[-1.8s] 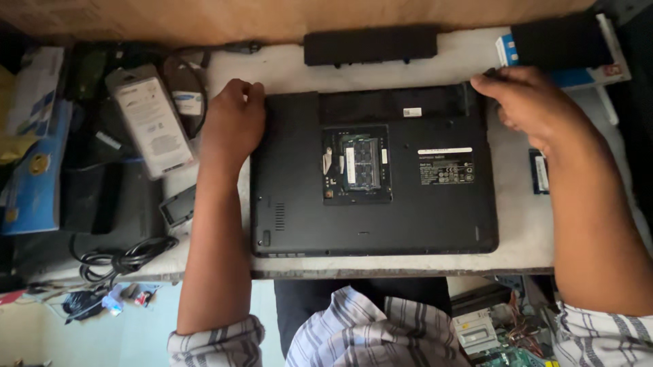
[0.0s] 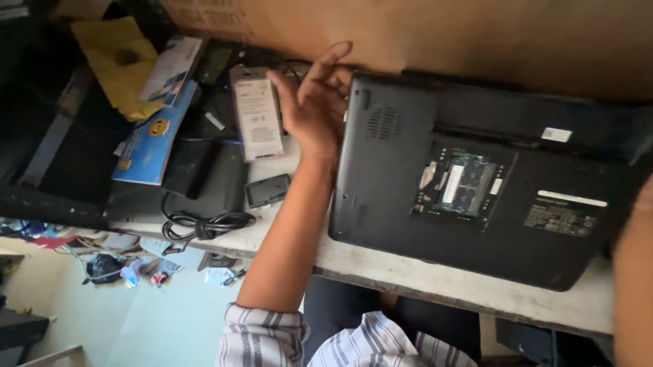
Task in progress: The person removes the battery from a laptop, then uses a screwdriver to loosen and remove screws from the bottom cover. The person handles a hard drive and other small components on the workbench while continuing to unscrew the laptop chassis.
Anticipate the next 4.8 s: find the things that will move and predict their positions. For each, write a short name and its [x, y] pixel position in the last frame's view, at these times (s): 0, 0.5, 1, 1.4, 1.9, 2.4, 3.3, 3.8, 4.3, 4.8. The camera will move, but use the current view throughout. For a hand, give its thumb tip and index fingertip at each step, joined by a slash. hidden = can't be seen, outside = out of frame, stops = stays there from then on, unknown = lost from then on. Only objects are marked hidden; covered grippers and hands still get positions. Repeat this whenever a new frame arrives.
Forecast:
black laptop: [480, 189] [483, 184] [494, 184] [503, 179] [515, 182] [498, 179] [481, 185] [466, 192] [466, 201] [466, 201]
green-handled screwdriver: hidden hidden outside outside outside outside outside [629, 135] [641, 173] [613, 237]
left hand: [266, 74]/[347, 49] [258, 78]/[341, 44] [268, 76]/[349, 45] [276, 78]/[349, 60] [315, 67]/[354, 52] [359, 64]/[368, 61] [391, 72]/[370, 95] [386, 86]/[366, 104] [392, 101]/[364, 112] [395, 98]/[367, 105]

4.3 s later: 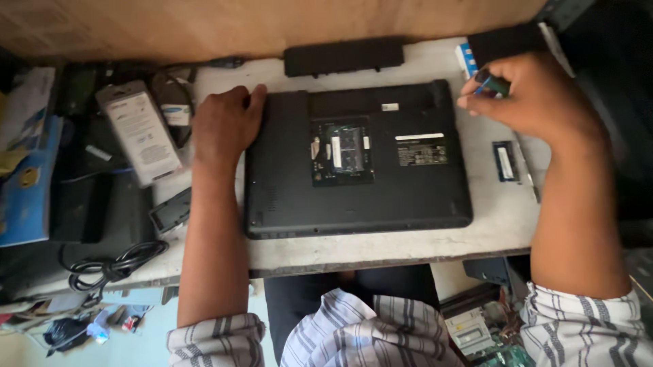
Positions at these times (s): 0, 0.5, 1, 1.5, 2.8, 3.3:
green-handled screwdriver: [489, 84] [491, 147] [480, 141] [498, 150] [485, 165] [561, 137]
right hand: [466, 106]/[471, 95] [465, 173]/[474, 152] [465, 165]/[482, 159] [472, 165]/[471, 153] [478, 190]/[483, 168] [553, 147]/[568, 129]

